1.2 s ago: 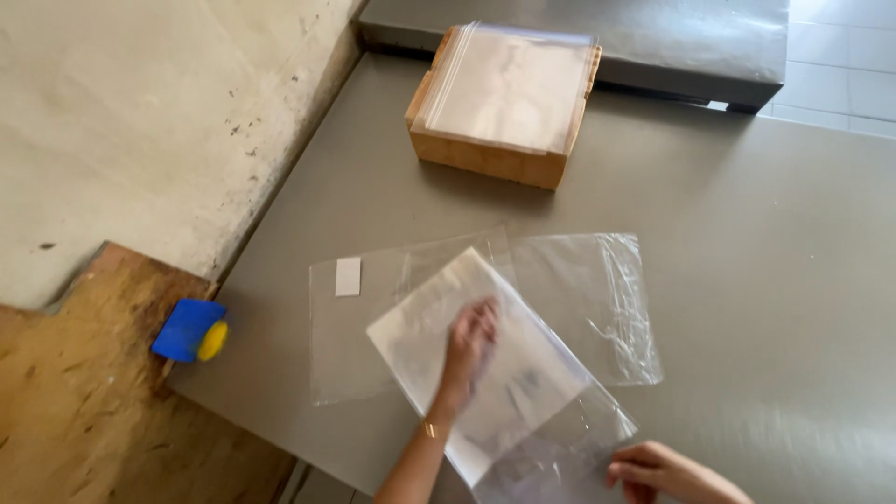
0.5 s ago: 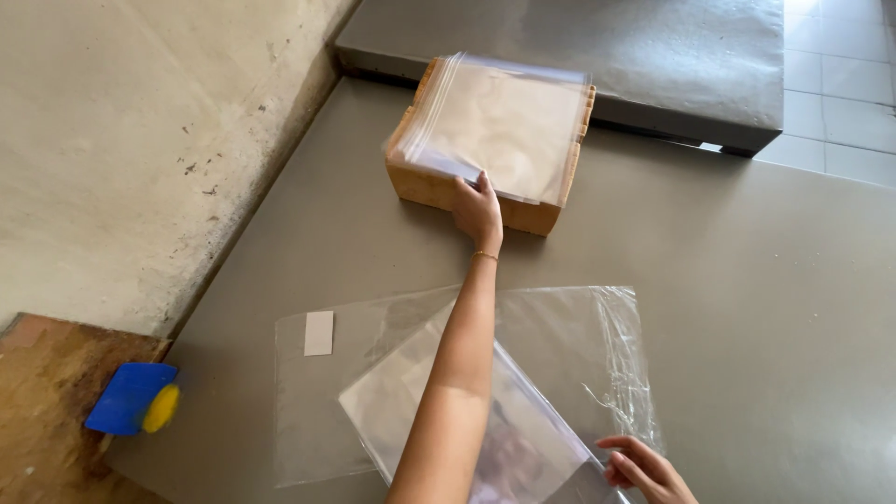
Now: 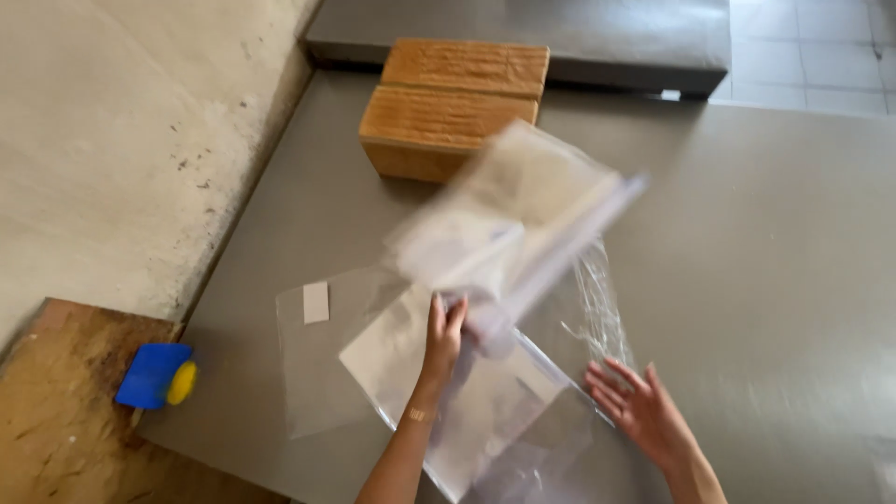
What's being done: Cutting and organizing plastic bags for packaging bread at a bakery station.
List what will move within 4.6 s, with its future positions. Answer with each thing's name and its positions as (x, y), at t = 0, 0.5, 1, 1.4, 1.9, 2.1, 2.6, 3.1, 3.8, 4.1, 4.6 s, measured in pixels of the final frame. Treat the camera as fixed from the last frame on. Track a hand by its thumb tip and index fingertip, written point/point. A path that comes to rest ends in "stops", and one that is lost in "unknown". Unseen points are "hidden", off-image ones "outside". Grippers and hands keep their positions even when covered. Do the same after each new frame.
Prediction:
loose stack of clear plastic bags: (507, 231) (536, 417) (543, 460) (636, 480) (599, 475) (615, 462) (596, 452) (584, 442) (629, 471) (668, 462) (687, 464)
clear pack of plastic bags: (462, 406) (462, 406) (462, 406) (462, 406) (462, 406) (462, 406) (462, 406) (462, 406) (462, 406) (462, 406) (425, 408)
left hand: (462, 304)/(456, 293) (424, 413)/(416, 398) (460, 422)/(462, 428) (524, 483)/(536, 462) (508, 420)/(502, 430) (470, 400)/(517, 399) (555, 469)/(556, 471) (545, 457)/(540, 450) outside/(647, 474) (499, 468)/(481, 427) (472, 439)/(472, 437)
right hand: (649, 368)/(606, 362) (611, 369)/(608, 359) (603, 425)/(602, 421) (689, 450)/(680, 436) (666, 471)/(679, 486) (671, 489)/(670, 498) (708, 494)/(754, 475) (628, 417)/(656, 408) (642, 449)/(654, 438) (690, 462)/(688, 434) (720, 473)/(712, 454)

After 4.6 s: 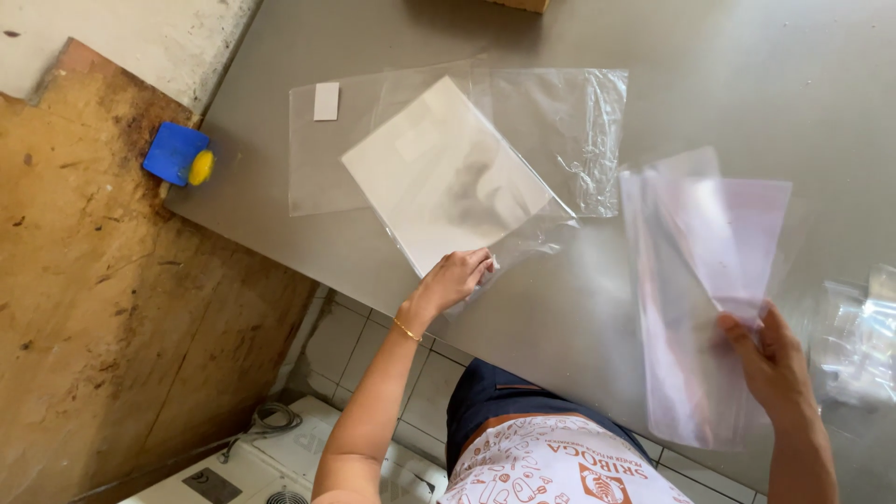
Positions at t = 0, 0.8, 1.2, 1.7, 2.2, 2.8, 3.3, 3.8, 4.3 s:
loose stack of clear plastic bags: (707, 297) (593, 314) (557, 279) (560, 308) (570, 305) (525, 252) (541, 276) (494, 310) (428, 309)
clear pack of plastic bags: (455, 189) (470, 193) (509, 224) (518, 241) (510, 242) (521, 252) (517, 283) (474, 297) (409, 292)
clear bag with white label: (389, 140) (389, 140) (389, 140) (389, 140) (389, 140) (389, 140) (389, 140) (389, 162) (469, 134)
left hand: (490, 266)/(490, 266) (521, 240)/(512, 246) (576, 290)/(569, 289) (570, 334)/(564, 330) (585, 341)/(577, 333) (614, 382)/(593, 368) (495, 306)/(460, 317) (466, 358)/(445, 346) (384, 355)/(364, 359)
right hand: (730, 328)/(728, 312) (606, 306)/(601, 297) (584, 289)/(589, 291) (639, 313)/(643, 297) (610, 349)/(611, 358) (576, 310)/(579, 307) (589, 197)/(591, 184) (516, 144)/(523, 149) (590, 115)/(626, 51)

